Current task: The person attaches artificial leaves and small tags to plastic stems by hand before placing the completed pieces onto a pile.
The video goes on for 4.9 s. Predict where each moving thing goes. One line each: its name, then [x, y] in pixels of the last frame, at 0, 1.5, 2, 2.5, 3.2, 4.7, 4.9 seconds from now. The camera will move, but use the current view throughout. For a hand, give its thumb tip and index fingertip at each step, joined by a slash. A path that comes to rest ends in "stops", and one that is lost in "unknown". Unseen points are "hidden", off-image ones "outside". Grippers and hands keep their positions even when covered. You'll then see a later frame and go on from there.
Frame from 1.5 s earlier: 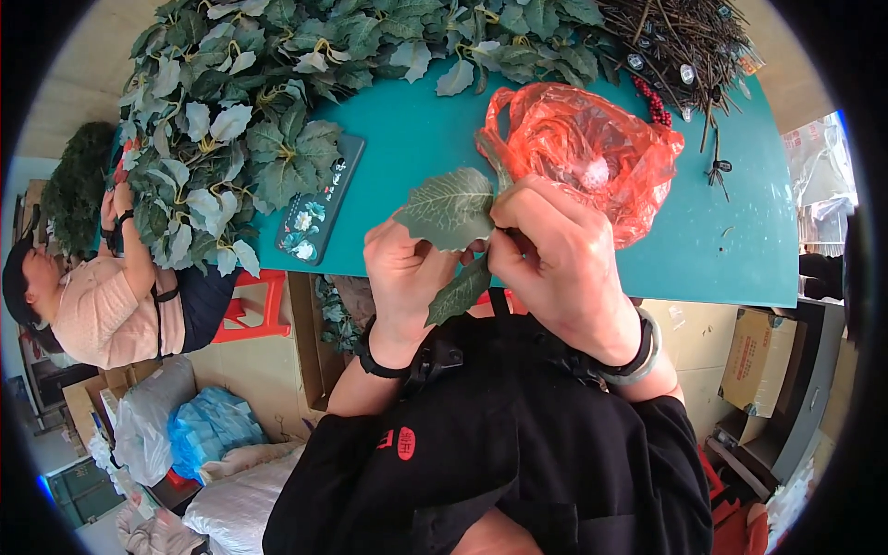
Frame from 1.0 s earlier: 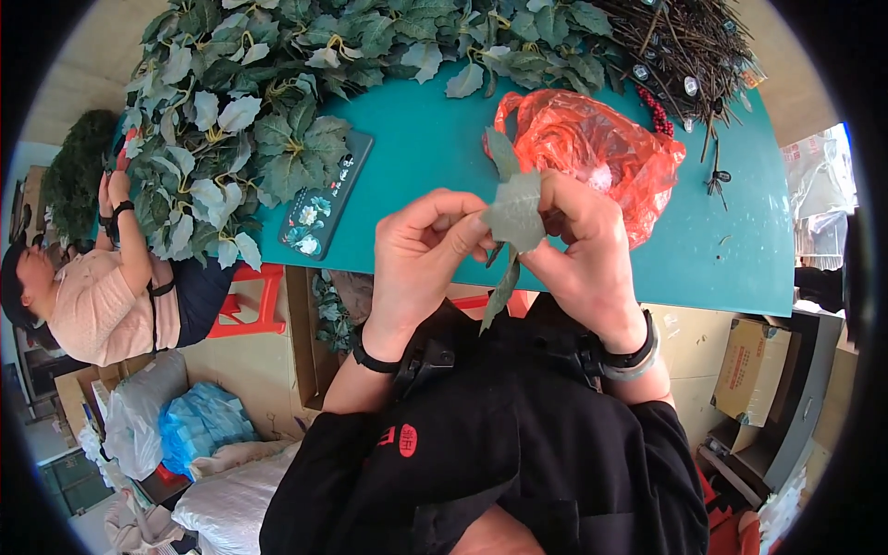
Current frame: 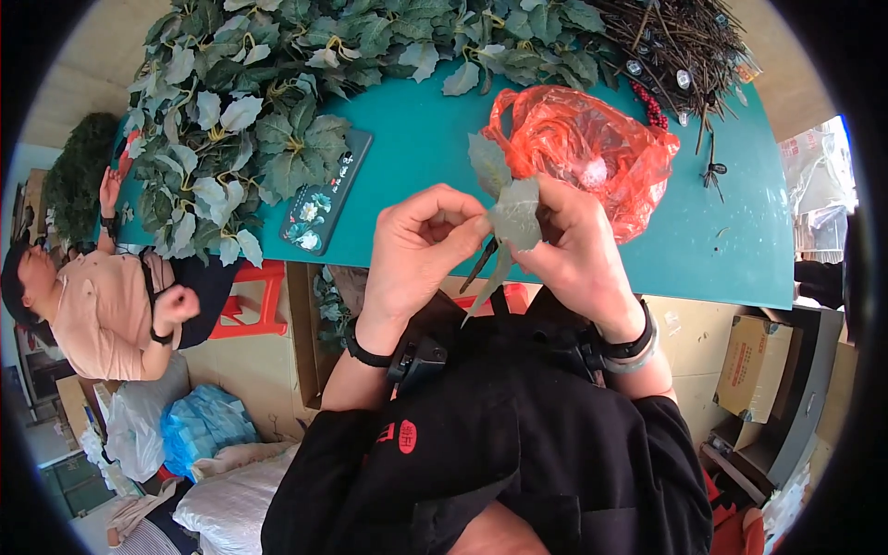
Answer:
tagged stem with green leaves: [505, 229] [457, 260] [488, 234] [277, 230] hidden hidden hidden
brown branched stem with round tag: [712, 169] [712, 169] [712, 169] [723, 183] [731, 194] [628, 178] [615, 176]
left hand: [485, 225]/[484, 213] [405, 290]/[411, 293] [436, 266]/[443, 276] [284, 285]/[305, 281] [284, 356]/[269, 358] [558, 196]/[560, 178] [558, 201]/[556, 185]
right hand: [508, 232]/[509, 223] [650, 184]/[646, 137] [551, 242]/[559, 231] [684, 165]/[680, 145] [726, 202]/[728, 186] [620, 231]/[627, 151] [629, 222]/[643, 147]

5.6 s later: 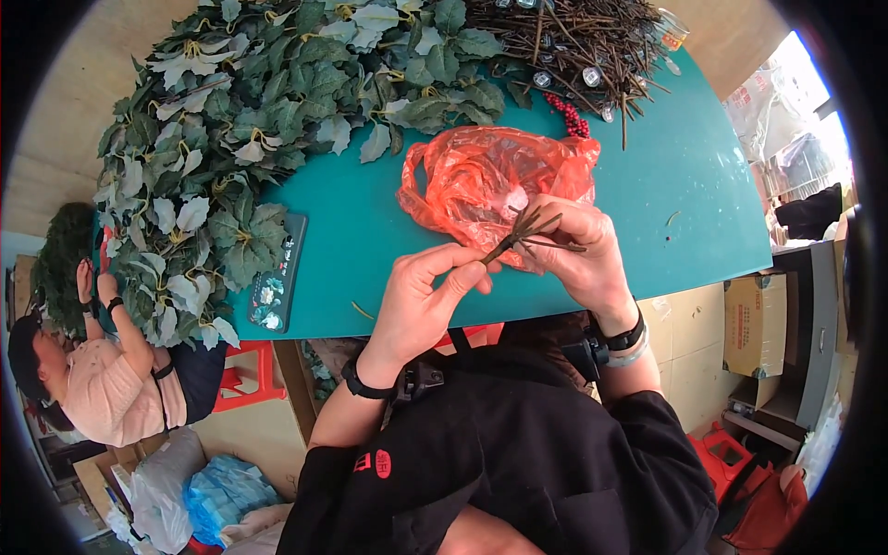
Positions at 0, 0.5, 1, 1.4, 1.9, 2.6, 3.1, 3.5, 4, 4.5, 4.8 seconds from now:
brown branched stem with round tag: [515, 237] [499, 237] [498, 255] [501, 268] [505, 259] [582, 246] [563, 239] [554, 232] [561, 230] [412, 272] [343, 248]
green three-leaf sprig: hidden hidden hidden hidden hidden [389, 118] [359, 187] [347, 230] [332, 185] [350, 202] [369, 248]
left hand: [484, 269]/[489, 265] [487, 273]/[492, 273] [495, 284]/[497, 279] [491, 284]/[492, 280] [497, 280]/[501, 276] [373, 115]/[370, 105] [327, 198]/[330, 183] [309, 254]/[329, 226] [335, 221]/[331, 208] [327, 218]/[327, 208] [349, 248]/[348, 238]
right hand: [520, 245]/[527, 244] [505, 249]/[506, 221] [502, 261]/[507, 194] [524, 267]/[522, 224] [544, 235]/[536, 232] [586, 210]/[593, 203] [539, 194]/[542, 188] [549, 191]/[552, 185] [576, 185]/[584, 190] [456, 193]/[455, 191] [379, 178]/[372, 184]

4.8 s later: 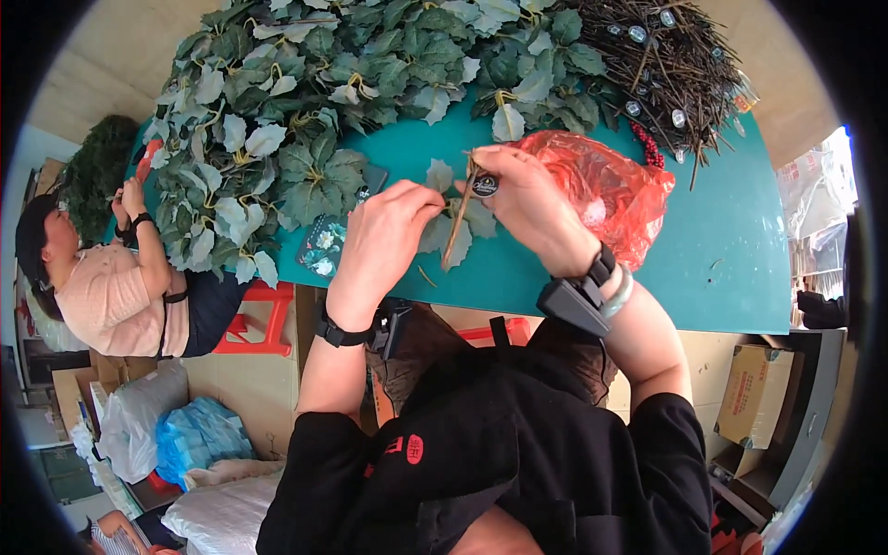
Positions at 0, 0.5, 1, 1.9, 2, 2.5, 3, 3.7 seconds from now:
brown branched stem with round tag: [465, 198] [477, 191] [457, 257] [449, 248] [449, 255] [448, 267] [441, 264] hidden
green three-leaf sprig: [452, 216] [396, 209] [437, 213] [433, 225] [431, 229] [431, 238] [437, 237] [440, 234]
left hand: [432, 210]/[434, 201] [366, 232]/[349, 209] [439, 245]/[403, 213] [423, 262]/[373, 230] [418, 263]/[378, 224] [420, 277]/[414, 252] [411, 259]/[404, 236] [394, 262]/[403, 229]
right hand: [484, 152]/[475, 156] [489, 148]/[485, 155] [466, 242]/[465, 236] [450, 250]/[441, 239] [451, 251]/[445, 242] [451, 258]/[439, 252] [444, 268]/[437, 253] [461, 263]/[454, 249]

